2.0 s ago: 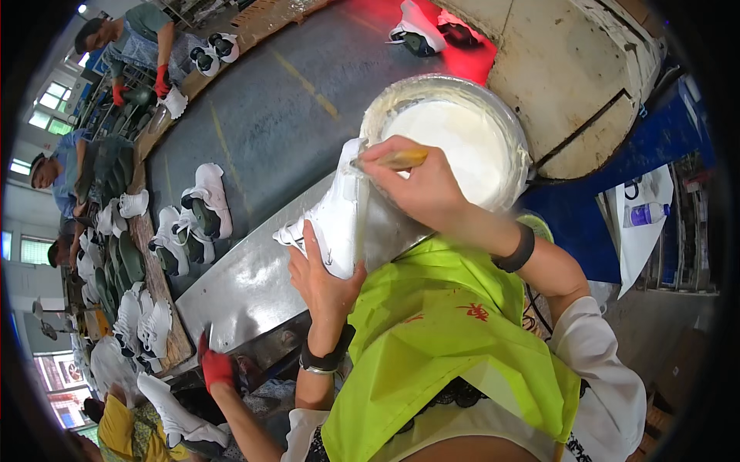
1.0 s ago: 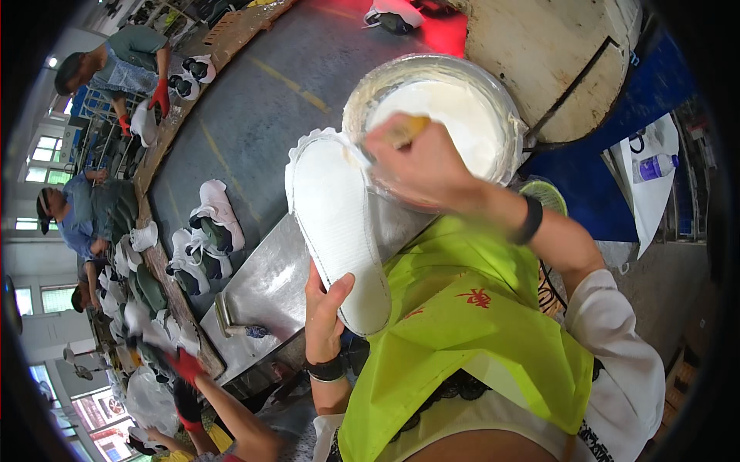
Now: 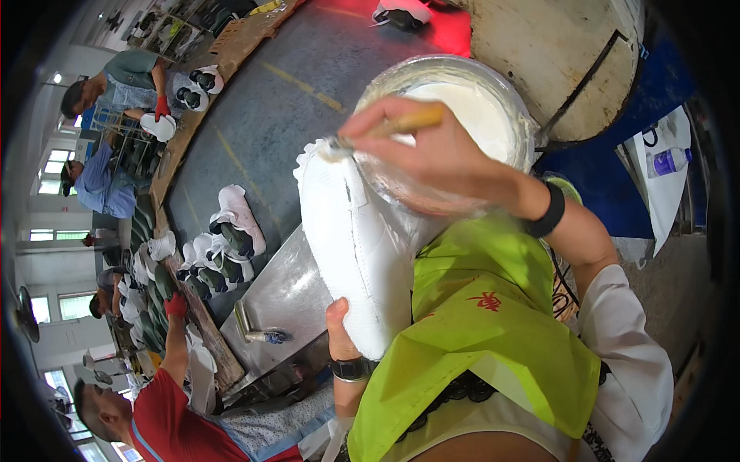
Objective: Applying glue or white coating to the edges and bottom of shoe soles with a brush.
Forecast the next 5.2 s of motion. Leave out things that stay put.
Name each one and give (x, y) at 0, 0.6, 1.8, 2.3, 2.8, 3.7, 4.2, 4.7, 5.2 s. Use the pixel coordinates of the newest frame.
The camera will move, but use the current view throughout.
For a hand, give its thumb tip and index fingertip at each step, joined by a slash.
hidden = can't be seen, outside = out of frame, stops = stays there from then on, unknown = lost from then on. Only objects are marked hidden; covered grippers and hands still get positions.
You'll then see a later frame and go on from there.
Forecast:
wooden-handled glue brush: (384, 129) (479, 108) (443, 110) (456, 126) (462, 154) (492, 178) (434, 127) (430, 124) (392, 126)
white and green sneaker: (353, 245) (322, 64) (388, 21) stops
white and green sneaker: (238, 223) (238, 223) (268, 187) (275, 218) (312, 271) (318, 256) (333, 255) (392, 231) (400, 232)
left hand: (338, 301)/(363, 269) (325, 70)/(326, 71) (262, 185)/(250, 200) (257, 219)/(259, 228) (321, 299)/(281, 300) (293, 292)/(279, 275) (338, 306)/(333, 283) (388, 280)/(368, 251) (397, 287)/(373, 252)
right hand: (362, 142)/(359, 136) (463, 112)/(459, 105) (438, 109)/(432, 105) (445, 121)/(437, 119) (452, 150)/(444, 145) (483, 177)/(473, 169) (427, 140)/(433, 136) (414, 132)/(414, 133) (381, 137)/(389, 141)

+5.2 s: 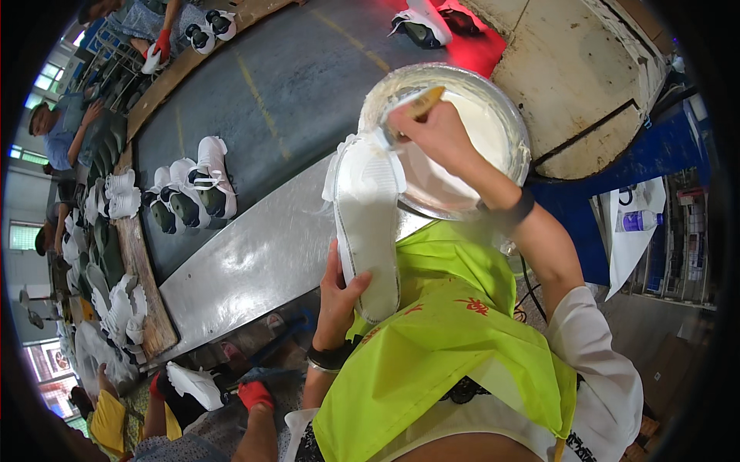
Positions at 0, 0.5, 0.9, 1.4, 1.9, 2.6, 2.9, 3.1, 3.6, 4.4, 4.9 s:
wooden-handled glue brush: (407, 114) (414, 163) (403, 121) (420, 133) (423, 166) (403, 131) (382, 226) (380, 101) (472, 137) (478, 118) (485, 154)
white and green sneaker: (365, 225) (365, 219) (367, 223) (360, 225) (347, 221) (343, 219) (335, 217) (339, 209) (344, 47) (417, 19) (417, 19)
left hand: (370, 274)/(347, 235) (370, 264)/(341, 230) (378, 266)/(337, 229) (365, 276)/(334, 232) (346, 275)/(322, 236) (340, 275)/(313, 235) (338, 271)/(310, 231) (336, 263)/(313, 221) (355, 42)/(344, 47) (524, 179)/(569, 147) (220, 268)/(164, 245)
right hand: (394, 121)/(397, 128) (390, 165)/(391, 160) (392, 123)/(395, 135) (404, 137)/(400, 136) (410, 167)/(406, 166) (396, 138)/(391, 136) (373, 224)/(361, 217) (373, 118)/(370, 118) (457, 140)/(454, 131) (472, 125)/(466, 119) (476, 161)/(469, 153)

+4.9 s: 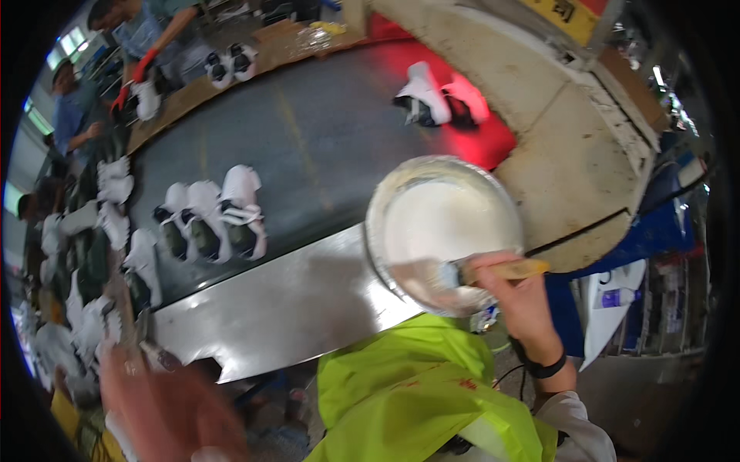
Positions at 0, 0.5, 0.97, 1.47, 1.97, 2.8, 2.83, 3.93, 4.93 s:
wooden-handled glue brush: (488, 273) (490, 233) (503, 257) (458, 231) (453, 227) (394, 256) (391, 244) (407, 324) (401, 250)
white and green sneaker: (243, 213) (236, 191) (256, 225) (279, 286) (276, 283) (356, 319) (358, 320) (361, 324) (387, 344)
left hand: (225, 348)/(170, 321) (244, 188)/(206, 199) (248, 228)/(230, 228) (289, 329)/(239, 298) (285, 311)/(242, 280) (362, 352)/(342, 319) (363, 352)/(343, 319) (366, 359)/(344, 328) (384, 379)/(346, 339)
right hand: (479, 279)/(473, 269) (484, 228)/(479, 227) (490, 255)/(483, 249) (444, 234)/(444, 230) (443, 234)/(443, 234) (372, 273)/(369, 269) (378, 254)/(376, 253) (396, 313)/(395, 310) (389, 266)/(391, 262)

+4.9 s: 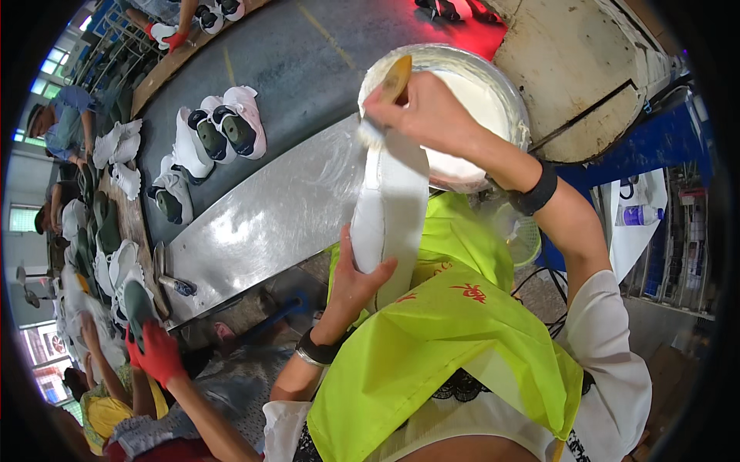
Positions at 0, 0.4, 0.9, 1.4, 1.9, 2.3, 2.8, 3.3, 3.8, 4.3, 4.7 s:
wooden-handled glue brush: (386, 98) (407, 186) (410, 158) (402, 141) (493, 96) (497, 85) (494, 95) (486, 99) (498, 132) (457, 104) (457, 94)
white and green sneaker: (390, 214) (377, 210) (341, 212) (312, 138) outside (416, 8) stops
white and green sneaker: (242, 122) (242, 122) (242, 122) (242, 122) (242, 122) (242, 122) (261, 74) (271, 121) (289, 190) (296, 176) (357, 187)
left hand: (392, 259)/(351, 221) (387, 253)/(356, 218) (350, 255)/(329, 227) (296, 183)/(293, 171) (402, 15)/(373, 19) (359, 46)/(332, 30) (289, 90)/(274, 108) (247, 162)/(267, 154) (319, 237)/(263, 229) (299, 230)/(293, 214) (361, 247)/(354, 222)
right hand: (376, 113)/(380, 115) (385, 195)/(384, 190) (397, 153)/(401, 166) (392, 138)/(387, 140) (482, 97)/(477, 93) (497, 84)/(493, 81) (496, 92)/(492, 90) (482, 95)/(475, 92) (495, 127)/(485, 120) (449, 108)/(458, 109) (444, 100)/(443, 102)

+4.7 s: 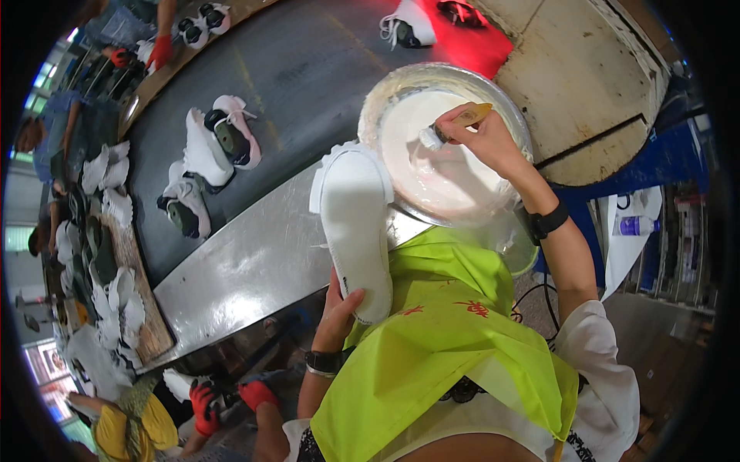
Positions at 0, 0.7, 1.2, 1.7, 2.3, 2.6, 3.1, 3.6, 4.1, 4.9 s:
wooden-handled glue brush: (456, 125) (407, 152) (366, 158) (352, 142) (387, 258) (331, 147) (400, 165) (401, 203) (480, 157) (478, 147)
white and green sneaker: (354, 231) (366, 232) (372, 238) (371, 239) (364, 234) (362, 238) (355, 238) (326, 230) (354, 19) (397, 18)
white and green sneaker: (234, 132) (234, 132) (234, 132) (234, 132) (234, 132) (234, 132) (234, 132) (234, 132) (234, 132) (258, 100)
left hand: (361, 291)/(352, 260) (375, 290)/(348, 252) (386, 285)/(349, 249) (385, 282)/(350, 244) (377, 284)/(342, 249) (377, 285)/(342, 249) (372, 289)/(341, 252) (336, 285)/(332, 253) (363, 25)/(351, 27) (285, 99)/(241, 108)
right hand: (442, 133)/(441, 134) (394, 162)/(394, 156) (352, 161)/(361, 168) (337, 155)/(347, 155) (366, 256)/(362, 252) (319, 162)/(344, 168) (381, 175)/(382, 168) (389, 204)/(388, 199) (463, 159)/(462, 155) (470, 148)/(468, 144)

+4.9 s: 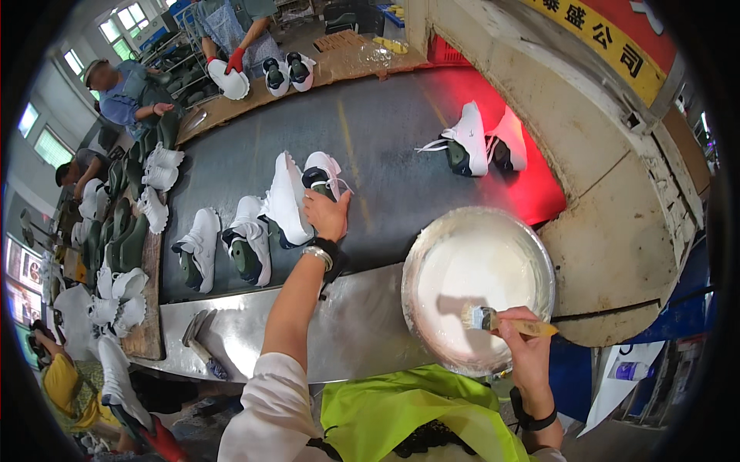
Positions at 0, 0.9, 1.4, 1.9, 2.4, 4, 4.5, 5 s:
wooden-handled glue brush: (509, 323) (502, 345) (477, 291) (410, 298) (436, 318) (404, 290) (409, 326) (523, 310)
white and green sneaker: (324, 185) (321, 296) (333, 331) (373, 344) (366, 341) (351, 334) (319, 317) (416, 155)
left hand: (349, 195)/(306, 187) (297, 328)/(302, 308) (328, 366)/(352, 362) (333, 350)/(371, 347) (327, 351)/(367, 351) (186, 378)/(182, 370) (320, 362)/(340, 351) (406, 142)/(423, 152)
right hand: (502, 322)/(502, 318) (494, 343)/(492, 334) (471, 296)/(477, 294) (393, 304)/(392, 300) (426, 315)/(433, 329) (385, 299)/(386, 295) (400, 325)/(396, 320) (518, 306)/(515, 300)

